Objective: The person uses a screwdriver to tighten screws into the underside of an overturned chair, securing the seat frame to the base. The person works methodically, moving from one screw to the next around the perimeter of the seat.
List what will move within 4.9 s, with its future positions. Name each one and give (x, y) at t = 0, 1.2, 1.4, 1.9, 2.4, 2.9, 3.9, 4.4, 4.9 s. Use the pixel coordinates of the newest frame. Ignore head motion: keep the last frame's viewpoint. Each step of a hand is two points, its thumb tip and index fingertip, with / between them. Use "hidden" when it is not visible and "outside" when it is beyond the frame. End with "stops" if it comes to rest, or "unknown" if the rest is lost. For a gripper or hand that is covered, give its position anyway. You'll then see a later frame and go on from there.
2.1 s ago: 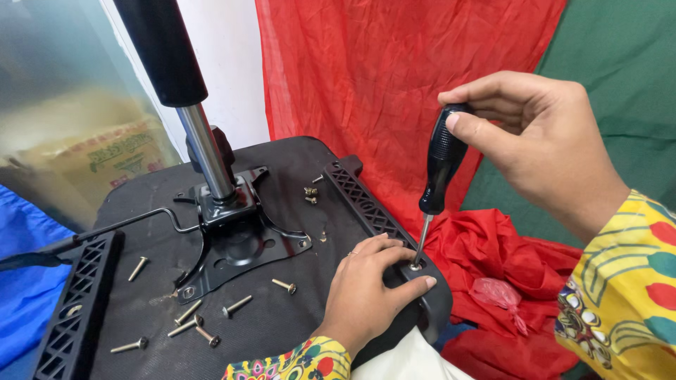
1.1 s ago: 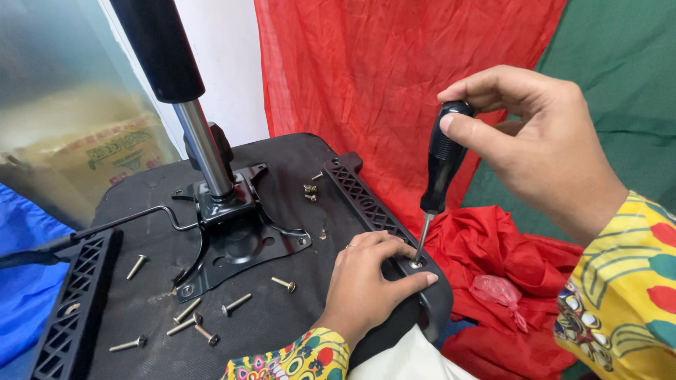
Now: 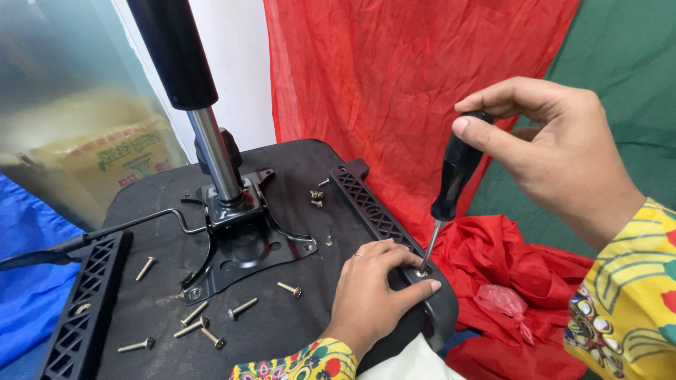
black-handled screwdriver: (452, 184) (449, 186) (446, 186) (467, 188) (462, 184) (445, 183) stops
left hand: (435, 289)/(415, 267) (433, 286)/(413, 258) (430, 283)/(411, 256) (439, 290)/(401, 253) (433, 287)/(413, 260) stops
right hand: (462, 127)/(462, 111) (464, 133)/(462, 109) (461, 131)/(449, 113) (475, 127)/(465, 107) (477, 121)/(472, 122) (451, 138)/(456, 106) (452, 141)/(459, 111) (455, 140)/(459, 111) (463, 128)/(450, 108)

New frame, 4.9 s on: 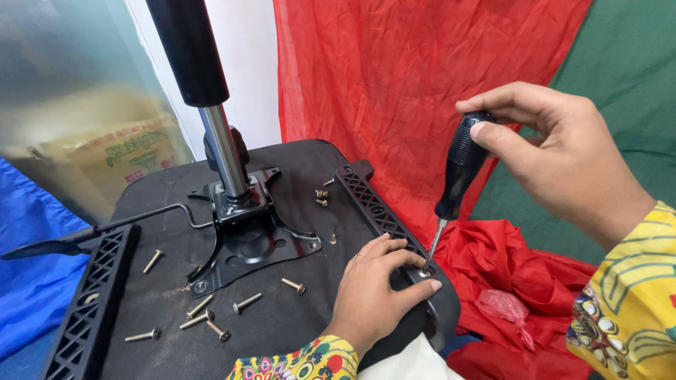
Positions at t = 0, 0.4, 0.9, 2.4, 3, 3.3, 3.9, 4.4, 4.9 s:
right hand: (473, 131)/(460, 110) (472, 130)/(468, 112) (467, 136)/(469, 113) (479, 125)/(462, 116) (474, 134)/(464, 117) (477, 133)/(476, 114) (474, 135)/(480, 113) (475, 134)/(478, 112) (476, 131)/(471, 112)

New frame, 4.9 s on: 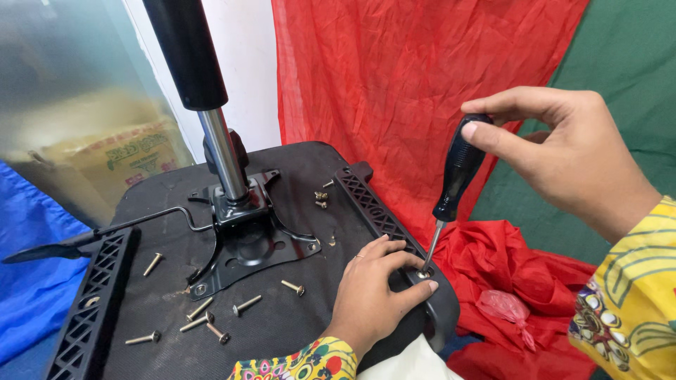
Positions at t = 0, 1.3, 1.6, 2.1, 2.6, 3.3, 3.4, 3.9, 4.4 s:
black-handled screwdriver: (454, 188) (459, 188) (486, 199) (463, 189) (453, 187) (460, 186) (462, 187) (450, 188) (456, 188)
left hand: (432, 289)/(419, 267) (433, 288)/(420, 267) (433, 287)/(421, 267) (433, 287)/(421, 267) (433, 288)/(420, 267) (433, 288)/(420, 268) (433, 288)/(419, 265) (436, 286)/(414, 250) (440, 287)/(402, 242)

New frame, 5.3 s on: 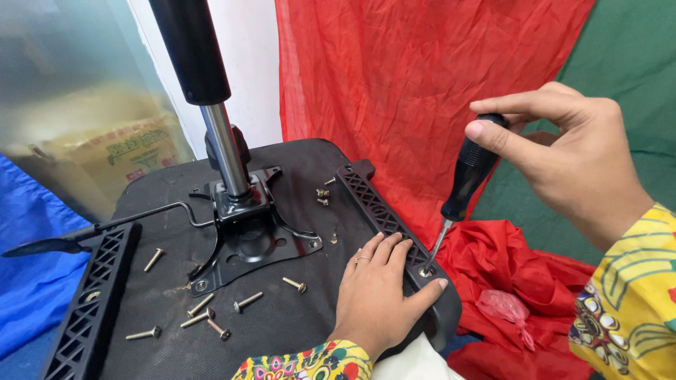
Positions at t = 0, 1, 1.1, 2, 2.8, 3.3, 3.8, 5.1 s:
black-handled screwdriver: (465, 188) (460, 189) (484, 199) (459, 186) (455, 190) stops
left hand: (442, 285)/(404, 240) (441, 285)/(405, 242) (440, 284)/(405, 242) (436, 285)/(401, 245) (429, 281)/(420, 261) (432, 280)/(416, 264) (438, 284)/(414, 267) (465, 323)/(407, 250)
right hand: (477, 132)/(479, 107) (471, 140)/(476, 123) (463, 150)/(474, 142) (471, 139)/(469, 107) (471, 131)/(470, 111) (471, 134)/(475, 115) (470, 141)/(470, 110) (468, 138)/(466, 114)

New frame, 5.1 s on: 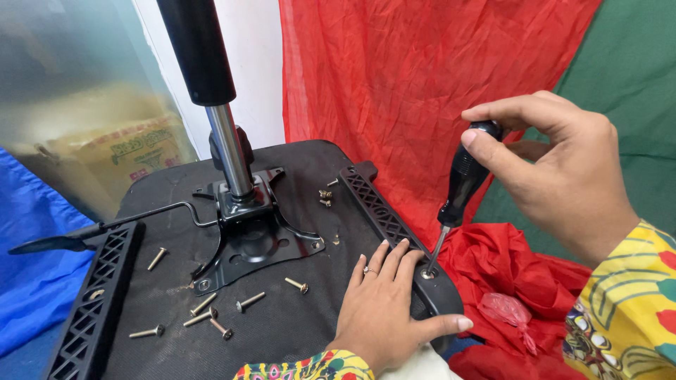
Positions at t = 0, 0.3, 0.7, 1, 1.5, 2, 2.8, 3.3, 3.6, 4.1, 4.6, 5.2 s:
slim silver screw: hidden hidden (374, 251) (360, 234) stops
left hand: (467, 324)/(409, 251) (413, 274)/(397, 238) (377, 268)/(370, 254) (455, 297)/(407, 243) (456, 301)/(408, 246) (459, 305)/(408, 248) (457, 306)/(409, 247) (460, 311)/(409, 247) (459, 312)/(408, 246) (458, 311)/(418, 249) (459, 311)/(420, 249) (458, 319)/(424, 261)
right hand: (473, 140)/(471, 115) (475, 138)/(465, 116) (483, 132)/(475, 119) (466, 141)/(470, 110) (469, 142)/(477, 114) (466, 146)/(475, 115) (481, 136)/(482, 109) (479, 136)/(478, 117) (472, 141)/(473, 122) (486, 128)/(472, 113) (467, 144)/(469, 114) (471, 144)/(467, 127)

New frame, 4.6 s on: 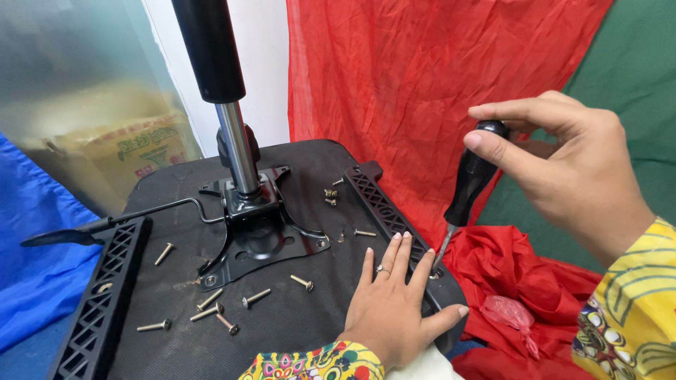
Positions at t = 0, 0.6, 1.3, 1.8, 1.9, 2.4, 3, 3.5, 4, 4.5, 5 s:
left hand: (464, 312)/(425, 250) (463, 320)/(429, 262) (462, 326)/(429, 271) (460, 321)/(426, 269) (460, 322)/(426, 269) (463, 323)/(429, 270) (465, 328)/(430, 274) (460, 328)/(428, 271) (461, 325)/(429, 270) stops
right hand: (474, 145)/(477, 115) (479, 145)/(474, 127) (487, 139)/(490, 116) (469, 141)/(472, 121) (473, 139)/(470, 118) (473, 141)/(476, 114) (472, 138)/(472, 113) (477, 135)/(485, 111) (470, 141)/(474, 111) (476, 143)/(469, 118) (496, 124)/(483, 116)

